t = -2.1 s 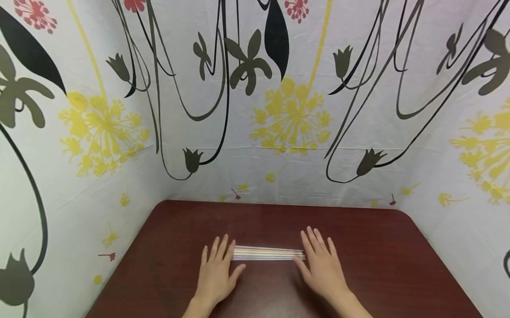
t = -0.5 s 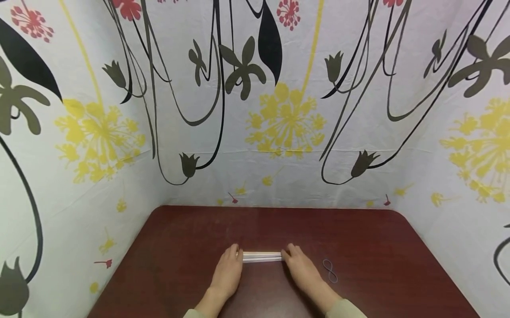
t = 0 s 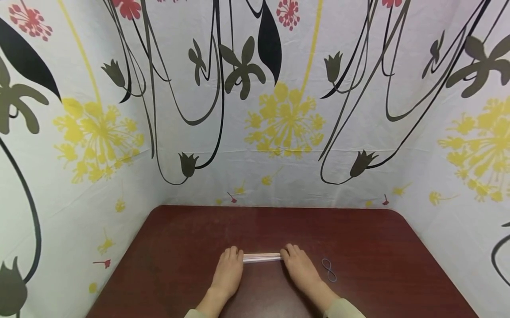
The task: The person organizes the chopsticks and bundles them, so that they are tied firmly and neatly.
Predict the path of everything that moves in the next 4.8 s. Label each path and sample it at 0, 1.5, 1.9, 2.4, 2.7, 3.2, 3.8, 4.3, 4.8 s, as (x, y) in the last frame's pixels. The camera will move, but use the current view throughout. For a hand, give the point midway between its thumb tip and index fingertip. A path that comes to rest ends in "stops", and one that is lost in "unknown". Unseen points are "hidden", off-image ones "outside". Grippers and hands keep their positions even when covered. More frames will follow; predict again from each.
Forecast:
left hand: (243, 257) (244, 258) (244, 261) (243, 262) (242, 264) (244, 267) (239, 262) (239, 248) (240, 244)
right hand: (290, 256) (288, 255) (291, 258) (292, 259) (292, 260) (285, 263) (287, 237) (293, 226) (295, 220)

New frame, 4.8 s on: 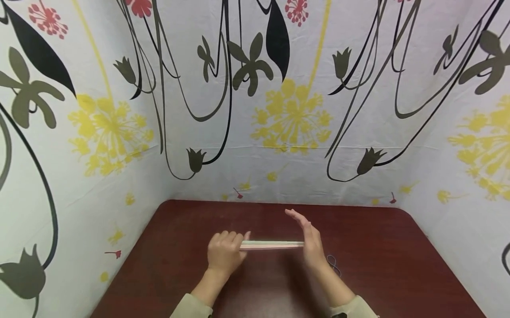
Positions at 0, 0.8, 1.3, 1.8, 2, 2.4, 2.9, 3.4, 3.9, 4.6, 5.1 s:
bunch of pastel chopsticks: (261, 245) (254, 242) (257, 245) (257, 242) (257, 243) (253, 238) (254, 233) (254, 228) (256, 236) (256, 239) (246, 218)
blue rubber band: (334, 265) (334, 265) (331, 265) (305, 232) (298, 230) (293, 234) (288, 240) (294, 238) (291, 237) (290, 240) (273, 210)
left hand: (246, 239) (234, 236) (237, 237) (239, 236) (239, 235) (235, 234) (234, 231) (234, 231) (238, 233) (238, 236) (228, 224)
right hand: (301, 216) (317, 235) (336, 265) (311, 236) (305, 235) (303, 243) (286, 259) (300, 250) (298, 240) (291, 246) (297, 244)

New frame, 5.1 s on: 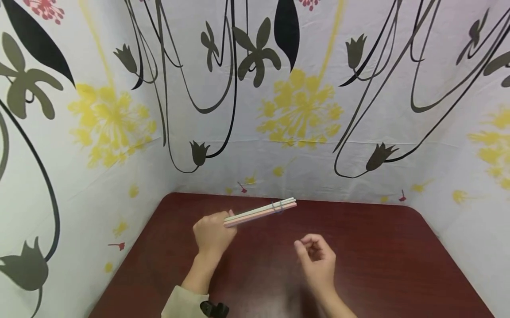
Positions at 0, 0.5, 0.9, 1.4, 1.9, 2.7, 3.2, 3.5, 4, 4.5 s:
bunch of pastel chopsticks: (249, 216) (261, 225) (258, 224) (258, 221) (259, 221) (266, 237) (269, 241) (269, 238) stops
blue rubber band: (278, 208) (291, 220) (284, 230) (284, 227) (290, 230) (301, 239) (303, 245) (302, 242) (301, 236) (301, 236)
left hand: (231, 221) (240, 227) (237, 228) (238, 227) (241, 229) (243, 232) stops
right hand: (302, 244) (292, 229) (291, 249) (284, 252) (298, 245) (306, 233) (305, 248) (311, 245) (315, 236) (304, 241)

